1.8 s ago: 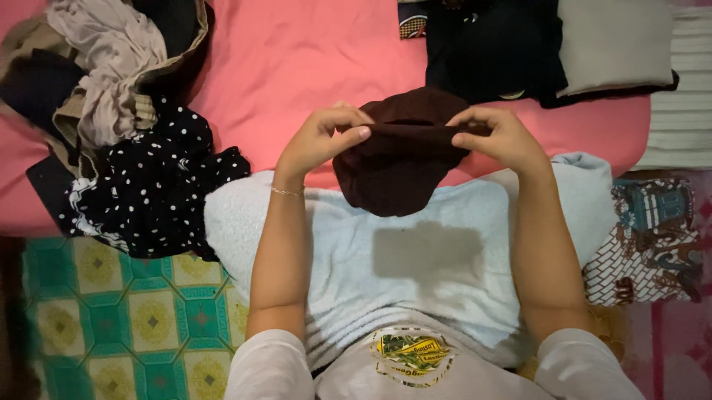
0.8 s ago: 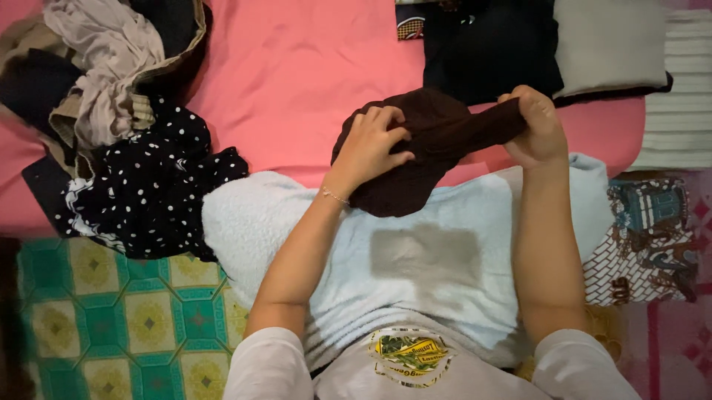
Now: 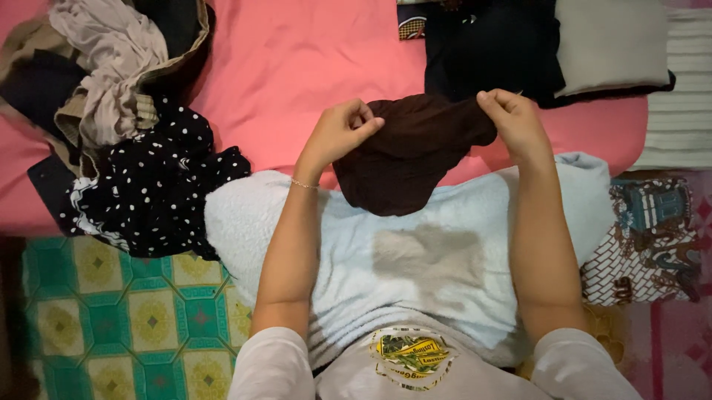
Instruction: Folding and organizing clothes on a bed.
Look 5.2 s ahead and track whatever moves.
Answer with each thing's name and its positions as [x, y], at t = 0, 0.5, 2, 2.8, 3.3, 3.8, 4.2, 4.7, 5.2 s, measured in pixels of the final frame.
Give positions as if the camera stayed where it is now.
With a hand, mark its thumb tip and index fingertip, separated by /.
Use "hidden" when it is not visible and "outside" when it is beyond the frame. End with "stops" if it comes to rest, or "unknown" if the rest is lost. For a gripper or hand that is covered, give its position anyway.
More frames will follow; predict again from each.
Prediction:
dark brown garment: [405, 151] [402, 151] [391, 58] [341, 74] [315, 38] [366, 104] [374, 136] [382, 156] [378, 156]
left hand: [375, 123]/[364, 126] [359, 112]/[362, 118] outside [199, 22]/outside [182, 6]/outside [311, 210]/[316, 182] [354, 264]/[360, 250] [381, 288]/[382, 280] [287, 95]/[284, 107]
right hand: [483, 94]/[476, 107] [480, 96]/[477, 111] outside outside outside [526, 135]/[514, 117] [502, 219]/[495, 211] [495, 250]/[490, 241] [402, 288]/[407, 273]

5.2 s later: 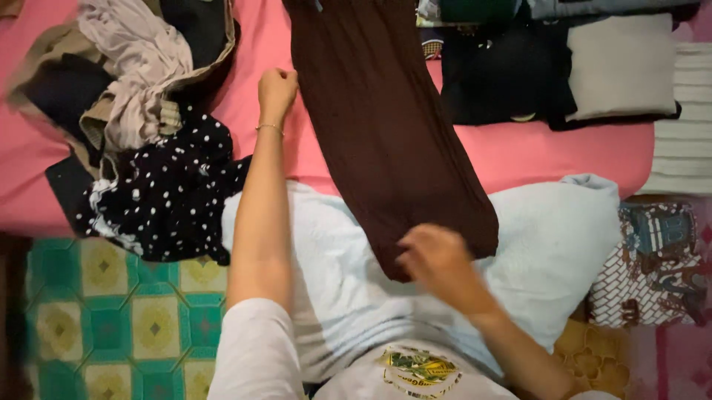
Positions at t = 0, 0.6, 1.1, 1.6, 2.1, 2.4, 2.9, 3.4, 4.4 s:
dark brown garment: [384, 133] [379, 136] [373, 140] [371, 144] [372, 133] [373, 136] [369, 137] [371, 136] [373, 142]
left hand: [297, 74]/[293, 87] [267, 58]/[270, 67] [259, 56]/[256, 64] [233, 53]/[240, 68] [226, 41]/[220, 45] [250, 59]/[230, 53] [232, 54]/[225, 46] [222, 50]/[220, 43] [310, 80]/[306, 70]
right hand: [405, 256]/[410, 242] [383, 277]/[382, 271] [378, 283]/[375, 274] [375, 283]/[377, 252] [373, 284]/[381, 279] [373, 277]/[380, 273] [376, 277]/[379, 259] [380, 271]/[385, 269] [448, 240]/[436, 229]

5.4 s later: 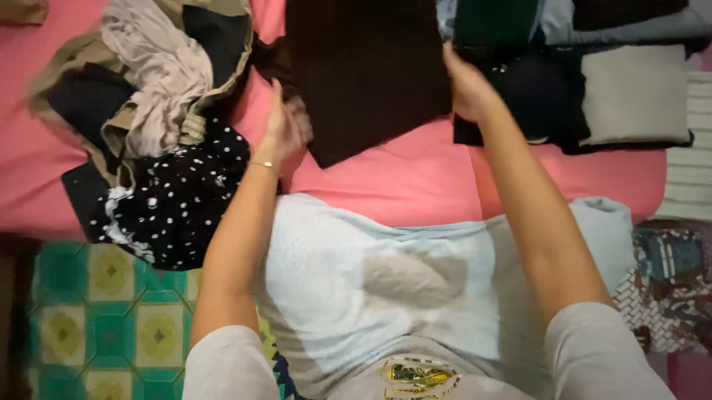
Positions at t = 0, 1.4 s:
dark brown garment: [362, 72] [349, 59]
left hand: [282, 81]/[305, 103] [248, 97]/[249, 101]
right hand: [446, 51]/[424, 55] [446, 75]/[451, 79]

